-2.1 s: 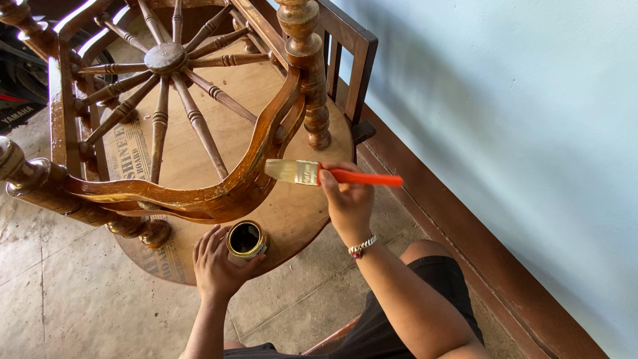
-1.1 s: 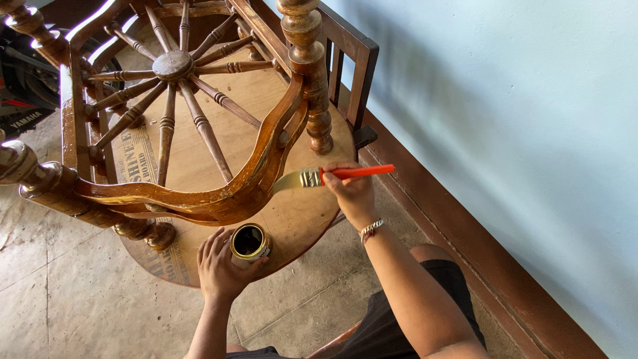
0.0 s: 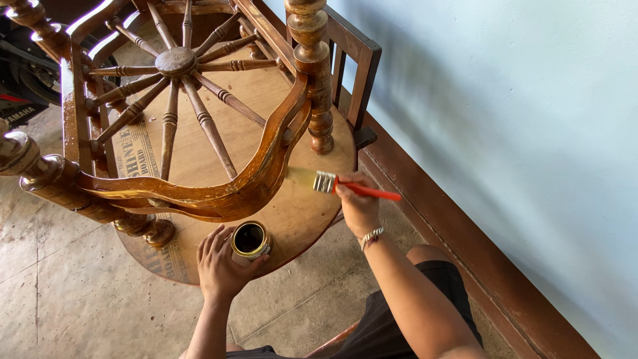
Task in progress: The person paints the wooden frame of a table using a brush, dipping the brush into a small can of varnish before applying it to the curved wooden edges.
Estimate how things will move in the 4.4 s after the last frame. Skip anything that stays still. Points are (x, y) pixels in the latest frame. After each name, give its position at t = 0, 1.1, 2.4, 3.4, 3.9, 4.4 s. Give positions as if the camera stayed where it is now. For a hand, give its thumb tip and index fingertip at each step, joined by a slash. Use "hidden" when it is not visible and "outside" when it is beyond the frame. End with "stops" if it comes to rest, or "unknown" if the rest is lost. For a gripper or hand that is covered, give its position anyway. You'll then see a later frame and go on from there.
paintbrush with orange-red handle: (344, 185) (330, 213) (284, 233) (303, 218) (317, 225) (314, 243)
right hand: (339, 187)/(341, 183) (331, 207)/(332, 209) (263, 232)/(278, 230) (290, 216)/(297, 220) (300, 220)/(306, 221) (303, 245)/(304, 237)

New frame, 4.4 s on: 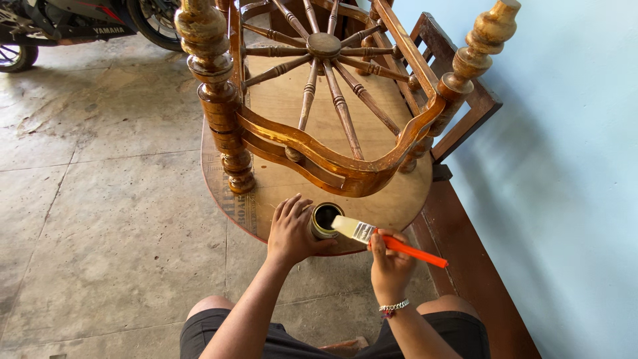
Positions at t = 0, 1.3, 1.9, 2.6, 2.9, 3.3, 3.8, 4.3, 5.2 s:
paintbrush with orange-red handle: (387, 240) (294, 187) (296, 193) (350, 222) (358, 249) (336, 252) (296, 229) (275, 205) (285, 215)
left hand: (335, 243)/(311, 204) (263, 199)/(265, 184) (274, 211)/(275, 194) (330, 235)/(314, 203) (335, 247)/(305, 200) (327, 248)/(335, 245) (296, 231)/(304, 232) (277, 208)/(286, 210) (286, 223)/(294, 217)
right hand: (376, 238)/(378, 232) (340, 230)/(312, 204) (304, 194)/(291, 187) (358, 221)/(344, 215) (366, 249)/(363, 242) (333, 258)/(337, 245) (320, 270)/(315, 235) (274, 227)/(269, 222) (282, 241)/(278, 229)

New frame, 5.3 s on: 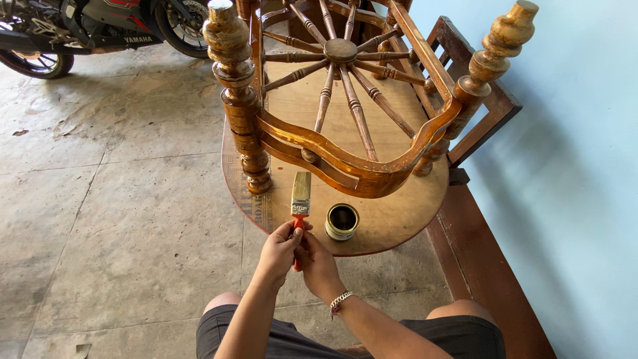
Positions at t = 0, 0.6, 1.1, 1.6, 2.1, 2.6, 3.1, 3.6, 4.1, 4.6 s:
paintbrush with orange-red handle: (299, 222) (307, 226) (371, 217) (344, 195) (374, 221) (393, 233) (377, 227) (398, 236) (394, 220) (396, 226)
left hand: (299, 228)/(308, 224) (308, 234)/(313, 229) (334, 257)/(308, 214) (358, 246)/(325, 199) (355, 243)/(326, 202) (352, 244)/(327, 205) (351, 246)/(326, 207) (351, 241)/(327, 205) stops
right hand: (295, 244)/(291, 231) (303, 248)/(299, 242) (372, 229)/(374, 226) (348, 200)/(346, 193) (373, 227)/(375, 216) (390, 239)/(384, 227) (379, 234)/(379, 222) (396, 242)/(401, 229) (388, 220)/(391, 215) (392, 225)/(393, 220)

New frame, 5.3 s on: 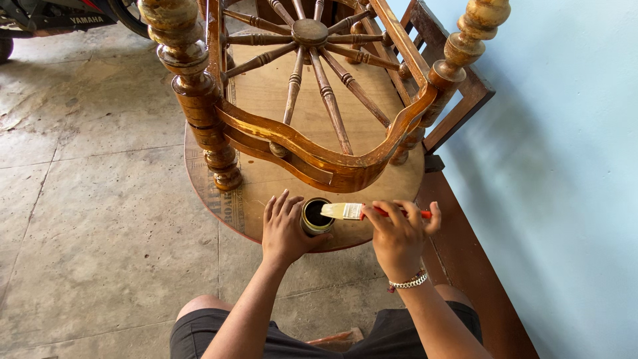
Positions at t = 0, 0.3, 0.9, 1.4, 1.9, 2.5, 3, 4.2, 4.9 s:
paintbrush with orange-red handle: (377, 212) (395, 216) (372, 212) (375, 215) (379, 211) (385, 202) (382, 204) (403, 171) (391, 172)
right hand: (371, 211)/(364, 210) (390, 214)/(382, 213) (367, 212)/(368, 205) (376, 213)/(366, 214) (381, 210)/(368, 209) (387, 203)/(374, 203) (382, 205)/(377, 202) (402, 170)/(393, 180) (389, 176)/(385, 173)

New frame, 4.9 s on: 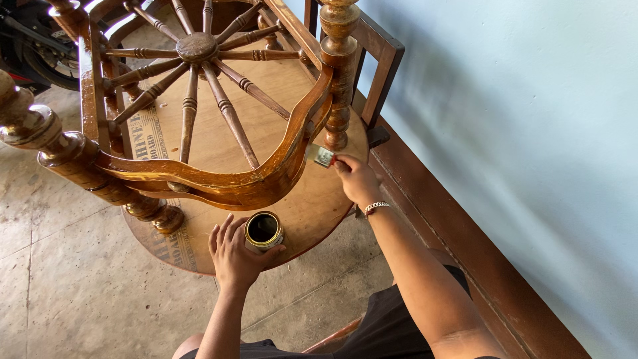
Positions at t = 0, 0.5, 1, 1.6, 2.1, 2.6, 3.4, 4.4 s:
paintbrush with orange-red handle: (338, 162) (343, 156) (353, 147) (349, 138) (336, 184) (349, 155) (348, 164) (338, 197)
right hand: (336, 166)/(334, 164) (342, 157)/(341, 157) (351, 147)/(345, 146) (349, 137)/(344, 136) (333, 187)/(329, 184) (346, 155)/(345, 155) (347, 163)/(347, 161) (337, 199)/(336, 197)

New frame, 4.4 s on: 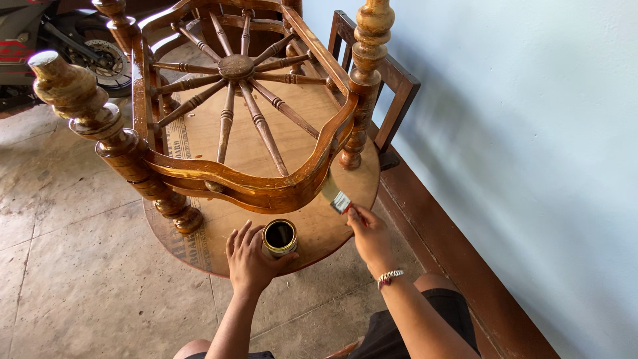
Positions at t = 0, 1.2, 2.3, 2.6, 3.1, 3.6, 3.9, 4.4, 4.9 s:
paintbrush with orange-red handle: (350, 210) (366, 194) (345, 227) (344, 229) (359, 235) (368, 227) (371, 212) (375, 185) (375, 189)
right hand: (350, 212)/(347, 210) (365, 193)/(360, 195) (344, 227)/(338, 223) (346, 234)/(336, 219) (357, 230)/(353, 221) (378, 221)/(364, 217) (365, 212)/(367, 200) (370, 187)/(372, 175) (375, 196)/(372, 183)

